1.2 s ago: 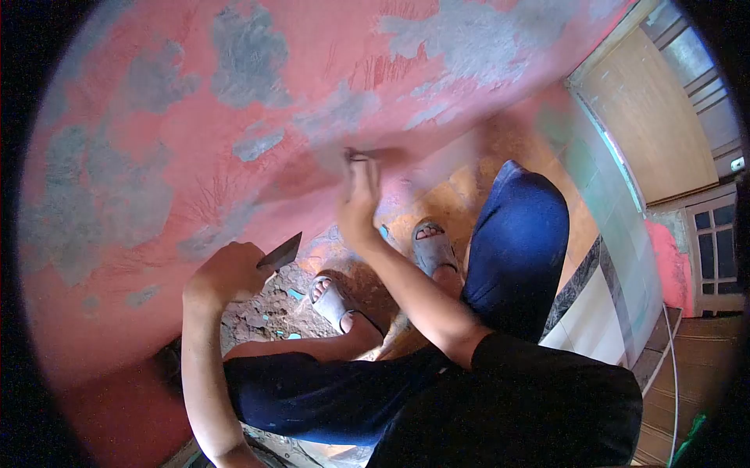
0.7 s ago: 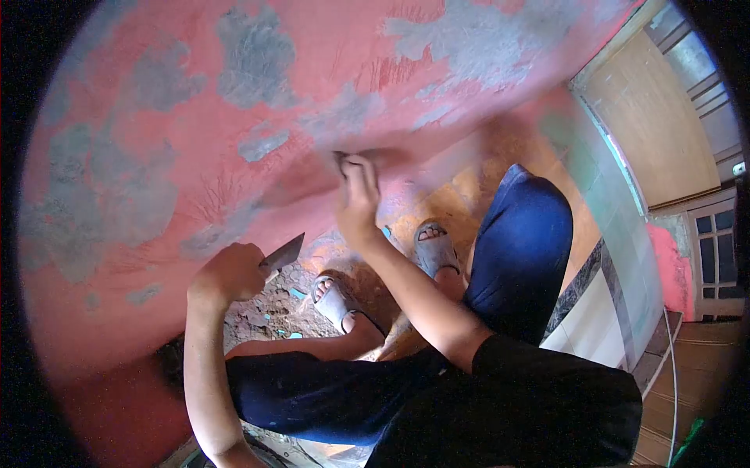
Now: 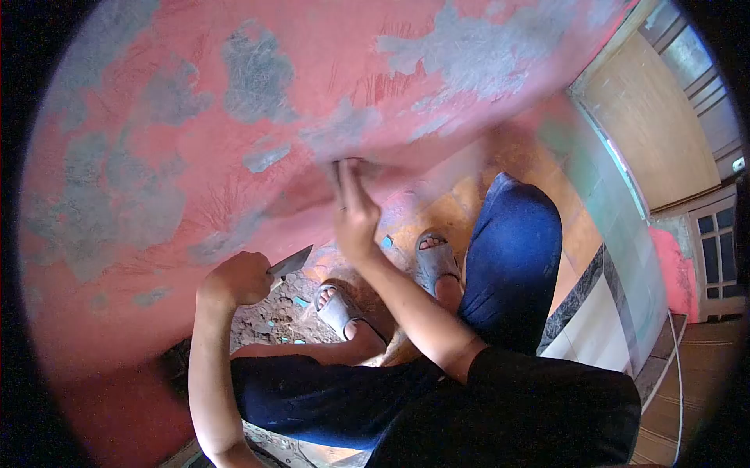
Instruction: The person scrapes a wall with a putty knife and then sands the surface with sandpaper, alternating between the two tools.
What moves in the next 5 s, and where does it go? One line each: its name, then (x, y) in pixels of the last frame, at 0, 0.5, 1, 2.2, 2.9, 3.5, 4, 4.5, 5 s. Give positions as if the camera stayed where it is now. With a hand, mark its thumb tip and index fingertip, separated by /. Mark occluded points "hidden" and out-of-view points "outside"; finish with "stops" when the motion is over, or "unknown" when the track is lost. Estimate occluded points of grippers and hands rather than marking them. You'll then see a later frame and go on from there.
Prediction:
folded gray sandpaper: (337, 178) (371, 166) (347, 177) (343, 185) (351, 182) (320, 173) (376, 140) (316, 174) (350, 150)
right hand: (342, 183)/(352, 158) (365, 171)/(370, 164) (359, 185)/(355, 166) (340, 187)/(338, 179) (349, 184)/(347, 177) (322, 172)/(321, 164) (363, 142)/(367, 137) (325, 167)/(331, 157) (340, 151)/(343, 140)

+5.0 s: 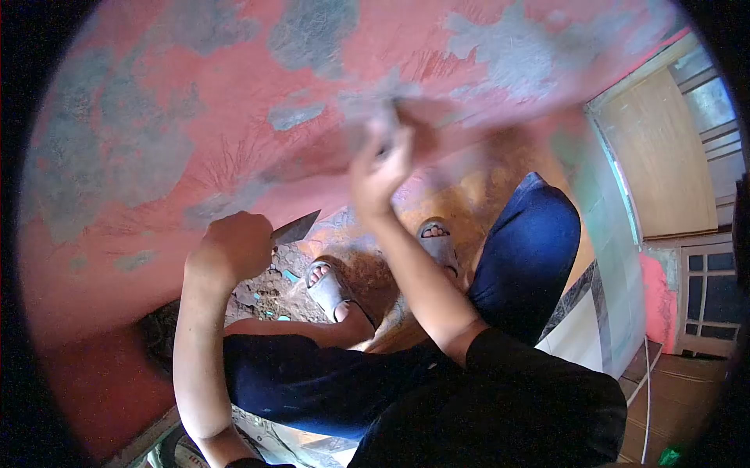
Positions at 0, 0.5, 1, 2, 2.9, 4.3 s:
folded gray sandpaper: (387, 124) (421, 112) (352, 140) (426, 162) (380, 169) (370, 207)
left hand: (260, 246)/(253, 247) (257, 250)/(253, 250) (269, 249)/(266, 247) (262, 259)/(262, 251) (274, 257)/(269, 251) (262, 260)/(264, 253)
right hand: (376, 123)/(381, 112) (404, 112)/(408, 114) (359, 134)/(372, 118) (425, 150)/(423, 145) (376, 168)/(378, 166) (389, 231)/(366, 215)

